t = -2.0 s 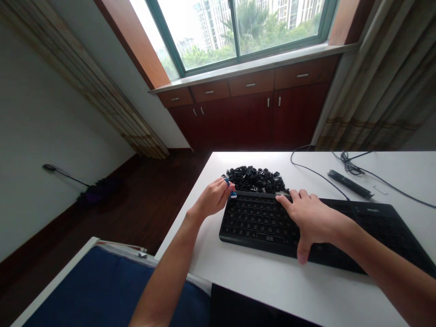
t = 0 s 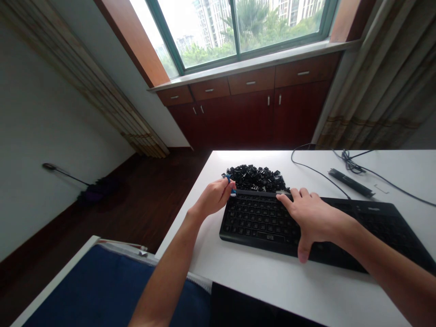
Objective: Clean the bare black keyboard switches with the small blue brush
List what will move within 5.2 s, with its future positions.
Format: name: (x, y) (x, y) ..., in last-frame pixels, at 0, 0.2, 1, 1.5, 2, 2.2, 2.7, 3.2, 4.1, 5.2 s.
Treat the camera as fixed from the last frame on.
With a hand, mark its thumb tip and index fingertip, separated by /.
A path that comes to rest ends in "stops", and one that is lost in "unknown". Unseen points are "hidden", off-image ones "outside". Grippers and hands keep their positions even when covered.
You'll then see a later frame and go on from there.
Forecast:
left hand: (233, 185)/(235, 190) (233, 186)/(235, 190) (232, 181)/(233, 188) (234, 185)/(233, 192) (233, 182)/(232, 189) (230, 180)/(231, 187) (234, 185)/(232, 191) (235, 187)/(233, 191) (227, 183)/(234, 196) (225, 184)/(227, 186)

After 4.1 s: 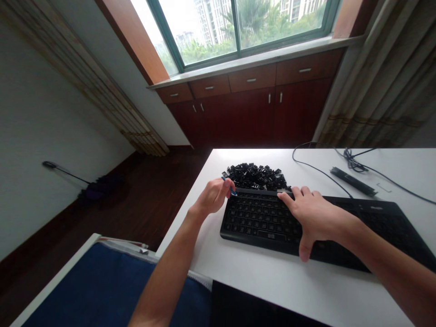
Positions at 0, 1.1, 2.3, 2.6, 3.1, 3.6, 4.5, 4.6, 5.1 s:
left hand: (228, 181)/(234, 194) (226, 183)/(228, 185) (228, 180)/(228, 188) (228, 180)/(229, 188) (228, 179)/(228, 186) (229, 180)/(229, 184) stops

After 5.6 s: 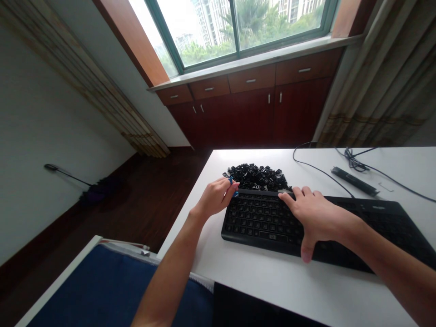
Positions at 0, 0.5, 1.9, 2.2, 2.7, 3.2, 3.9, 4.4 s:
small blue brush: (232, 184) (232, 184) (221, 177) (232, 182) (234, 182) (227, 177) (235, 184) (226, 177)
left hand: (236, 187)/(235, 192) (237, 186)/(233, 192) (229, 180)/(227, 183) (236, 186)/(228, 194) (239, 187)/(235, 193) (232, 181)/(229, 185) (240, 190)/(236, 194) (232, 182)/(226, 189)

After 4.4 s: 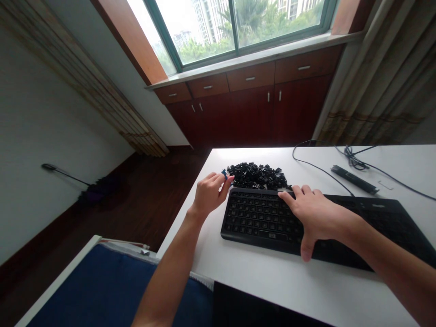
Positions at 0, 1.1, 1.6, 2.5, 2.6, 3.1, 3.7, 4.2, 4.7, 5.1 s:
small blue brush: (225, 176) (232, 182) (234, 182) (234, 183) (235, 183) (235, 184) (230, 180) (234, 183) stops
left hand: (231, 181)/(226, 188) (239, 186)/(231, 194) (240, 188)/(230, 196) (239, 190)/(233, 195) (240, 190)/(232, 196) (238, 190)/(232, 192) (234, 184)/(226, 190) (240, 189)/(231, 196) stops

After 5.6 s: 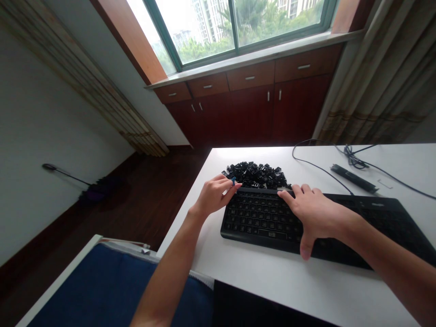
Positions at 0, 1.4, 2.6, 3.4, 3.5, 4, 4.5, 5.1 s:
left hand: (239, 188)/(231, 195) (238, 186)/(231, 194) (238, 185)/(239, 190) (238, 186)/(238, 190) (239, 187)/(240, 188) (239, 188)/(238, 191) stops

